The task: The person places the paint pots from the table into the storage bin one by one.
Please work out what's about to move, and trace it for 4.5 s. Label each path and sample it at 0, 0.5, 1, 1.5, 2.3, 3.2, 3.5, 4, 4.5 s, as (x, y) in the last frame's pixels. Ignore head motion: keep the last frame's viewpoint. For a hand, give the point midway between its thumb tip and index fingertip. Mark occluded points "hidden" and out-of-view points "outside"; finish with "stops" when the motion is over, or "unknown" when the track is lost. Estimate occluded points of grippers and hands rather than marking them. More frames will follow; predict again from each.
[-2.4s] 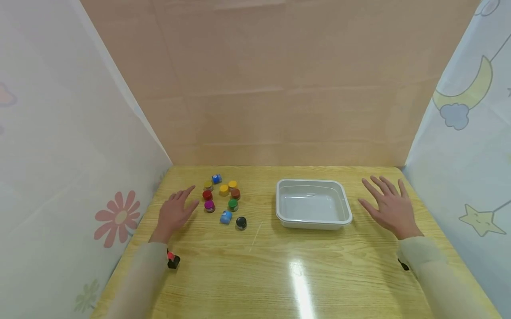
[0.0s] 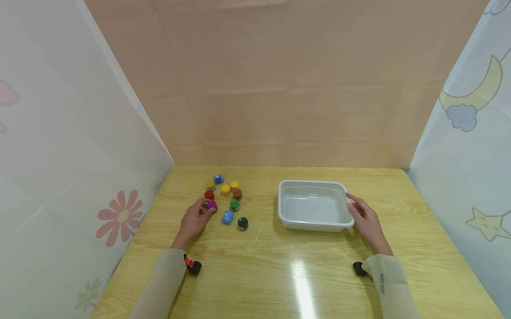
magenta paint pot: (212, 206) (212, 206) (215, 201) (228, 192) (258, 190) (283, 187) (293, 186) (311, 185) (316, 185)
left hand: (214, 207) (214, 206) (217, 200) (231, 193) (261, 190) (287, 187) (298, 186) (318, 183) (326, 182)

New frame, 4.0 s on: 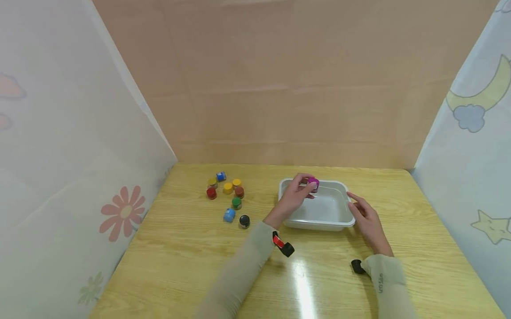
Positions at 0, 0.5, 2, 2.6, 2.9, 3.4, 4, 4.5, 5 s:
magenta paint pot: (313, 184) (319, 184) (323, 188) (325, 190) (323, 194) (321, 197) (322, 200) (325, 201) (328, 200)
left hand: (321, 182) (328, 182) (333, 189) (336, 192) (333, 196) (331, 199) stops

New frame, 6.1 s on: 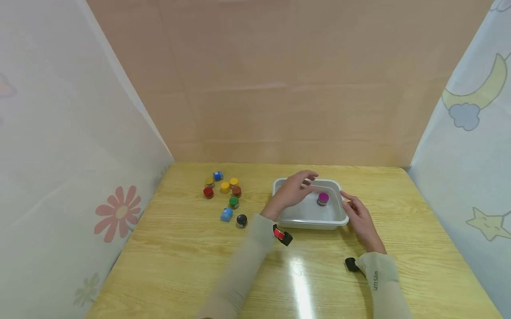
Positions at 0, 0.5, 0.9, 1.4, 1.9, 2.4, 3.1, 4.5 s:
black paint pot: (241, 221) (241, 221) (241, 221) (241, 221) (243, 220) (243, 221) (243, 218) (262, 204)
left hand: (322, 183) (283, 181) (255, 200) (250, 217) (251, 223) (252, 225) (253, 222) (273, 206)

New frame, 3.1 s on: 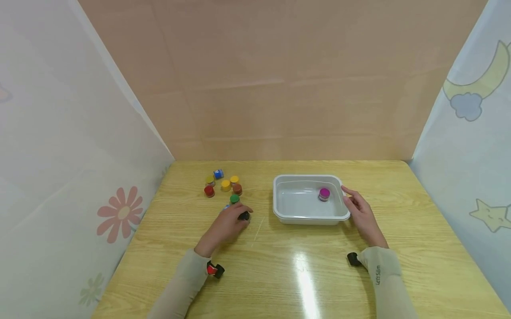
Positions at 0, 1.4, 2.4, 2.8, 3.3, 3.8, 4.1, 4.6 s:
black paint pot: (244, 216) (262, 201) (290, 192) (303, 191) (314, 188) (320, 188) (325, 190) (326, 195)
left hand: (254, 220) (274, 203) (301, 194) (314, 193) (326, 191) (334, 190) (335, 191) (337, 197)

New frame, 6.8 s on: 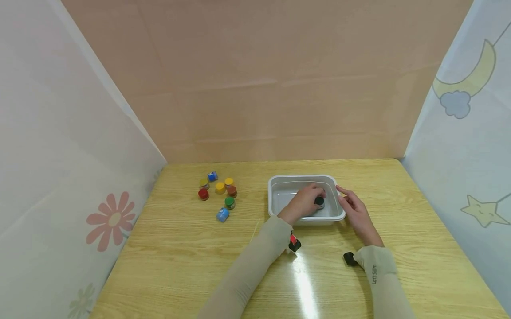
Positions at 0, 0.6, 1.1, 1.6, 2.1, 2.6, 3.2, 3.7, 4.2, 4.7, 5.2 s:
left hand: (329, 204) (330, 202) (330, 203) (330, 203) (331, 200) (325, 194) (291, 194) (248, 201) (225, 211) (227, 215) (230, 216)

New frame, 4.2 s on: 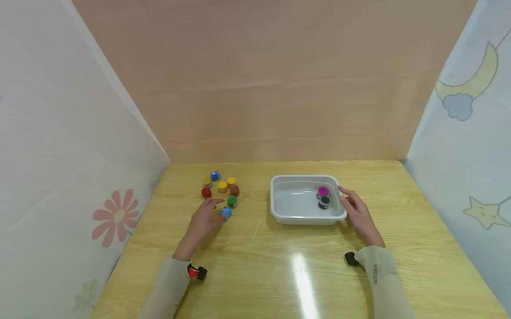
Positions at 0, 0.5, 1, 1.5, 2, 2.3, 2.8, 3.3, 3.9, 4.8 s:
light blue paint pot: (226, 213) (226, 212) (227, 213) (230, 214) (237, 211) (242, 209) (249, 208) (252, 207) (254, 203) (274, 199)
left hand: (227, 210) (229, 213) (232, 215) (234, 216) (241, 214) (246, 211) (254, 210) (257, 209) (259, 204) (279, 201)

